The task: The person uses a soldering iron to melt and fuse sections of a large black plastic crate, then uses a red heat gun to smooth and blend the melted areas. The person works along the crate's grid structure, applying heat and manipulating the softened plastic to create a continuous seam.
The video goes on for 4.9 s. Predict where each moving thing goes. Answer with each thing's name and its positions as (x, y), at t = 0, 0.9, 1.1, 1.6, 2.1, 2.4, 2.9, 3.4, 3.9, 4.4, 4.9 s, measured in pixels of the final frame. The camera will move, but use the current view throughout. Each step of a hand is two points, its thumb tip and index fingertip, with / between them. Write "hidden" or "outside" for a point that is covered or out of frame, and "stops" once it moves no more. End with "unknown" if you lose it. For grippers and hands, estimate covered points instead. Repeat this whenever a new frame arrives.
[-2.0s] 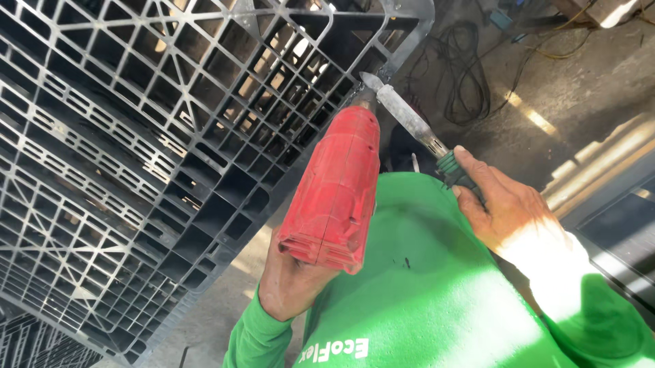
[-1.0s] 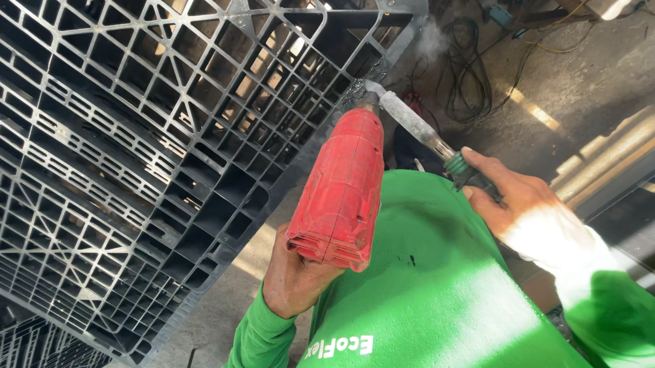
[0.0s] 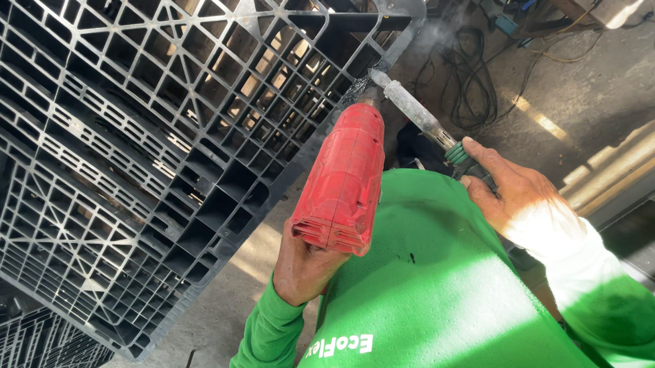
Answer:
soldering iron with green handle: (436, 132) (443, 121) (442, 117) (436, 126) (421, 136) (440, 116) (431, 147) (443, 145) (441, 148) (439, 151) (440, 145)
left hand: (360, 244)/(352, 211) (355, 247)/(351, 217) (353, 249)/(352, 222) (350, 249)/(350, 222) (354, 249)/(350, 225) (354, 251)/(351, 225) (354, 253)/(351, 226) (348, 255)/(350, 227) (344, 253)/(348, 225) (341, 252)/(345, 230) (346, 255)/(347, 233)
right hand: (467, 185)/(468, 140) (481, 178)/(477, 128) (483, 170)/(479, 121) (470, 173)/(470, 124) (462, 185)/(455, 136) (476, 168)/(471, 115) (464, 199)/(462, 156) (463, 198)/(470, 155) (460, 201)/(465, 157) (463, 205)/(466, 159) (461, 199)/(465, 155)

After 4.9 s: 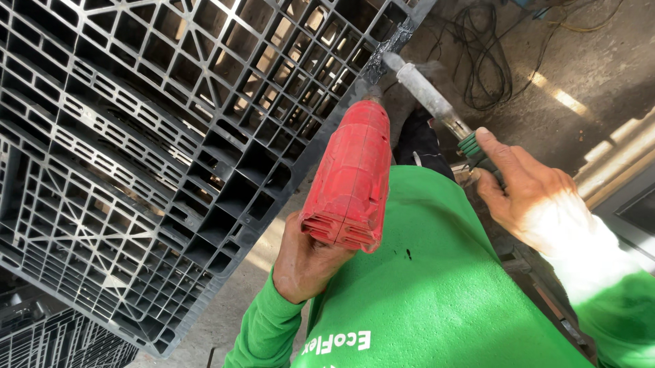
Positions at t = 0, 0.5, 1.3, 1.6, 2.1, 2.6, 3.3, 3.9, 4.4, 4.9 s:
soldering iron with green handle: (453, 122) (460, 121) (463, 117) (463, 122) (462, 125) (455, 127) (457, 128) (444, 130) (448, 132) (433, 134)
right hand: (480, 177)/(481, 130) (486, 184)/(491, 133) (489, 180)/(494, 131) (490, 185)/(495, 135) (486, 186)/(496, 135) (482, 186)/(488, 135) (494, 189)/(496, 142) (478, 186)/(479, 135) (483, 186)/(482, 140) (467, 188)/(462, 142)

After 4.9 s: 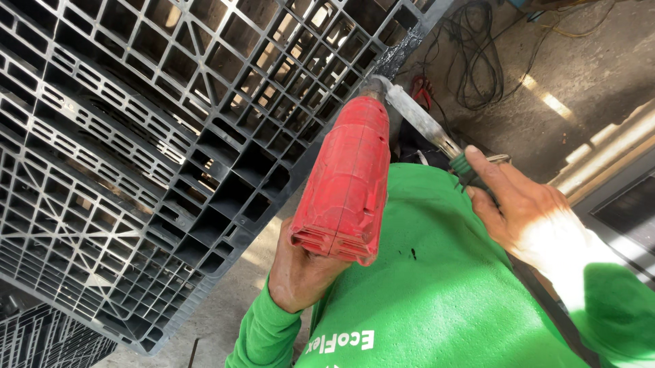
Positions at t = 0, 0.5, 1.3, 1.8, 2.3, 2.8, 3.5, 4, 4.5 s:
red heat gun: (346, 175) (346, 175) (332, 177) (340, 182) (331, 188) (326, 200) (320, 204) (319, 199) (330, 190)
soldering iron with green handle: (440, 140) (443, 119) (437, 135) (435, 131) (447, 95) (427, 64) (430, 66) (432, 96) (417, 128)
left hand: (364, 251)/(359, 224) (364, 251)/(359, 222) (360, 250)/(351, 222) (364, 252)/(356, 219) (359, 255)/(349, 223) (360, 264)/(345, 232) (359, 262)/(341, 232) (353, 260)/(340, 231) (365, 256)/(350, 225)
right hand: (471, 195)/(470, 150) (475, 177)/(477, 125) (469, 190)/(467, 143) (467, 181)/(463, 134) (515, 138)/(474, 91) (516, 68)/(444, 67) (521, 88)/(459, 59) (489, 134)/(468, 90) (462, 171)/(446, 125)

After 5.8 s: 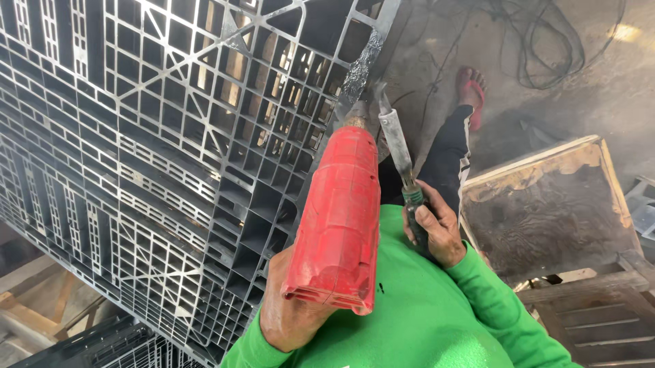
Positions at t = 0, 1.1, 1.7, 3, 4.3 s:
red heat gun: (339, 212) (338, 215) (334, 213) (323, 214) (326, 212)
soldering iron with green handle: (405, 175) (403, 174) (402, 175) (425, 153) (421, 142)
left hand: (358, 294)/(345, 258) (359, 297)/(345, 261) (356, 290)/(344, 257) (341, 295)/(327, 254) (327, 283)/(319, 241)
right hand: (420, 210)/(411, 182) (432, 196)/(397, 182) (431, 196)/(394, 185) (441, 198)/(450, 156) (449, 193)/(448, 138)

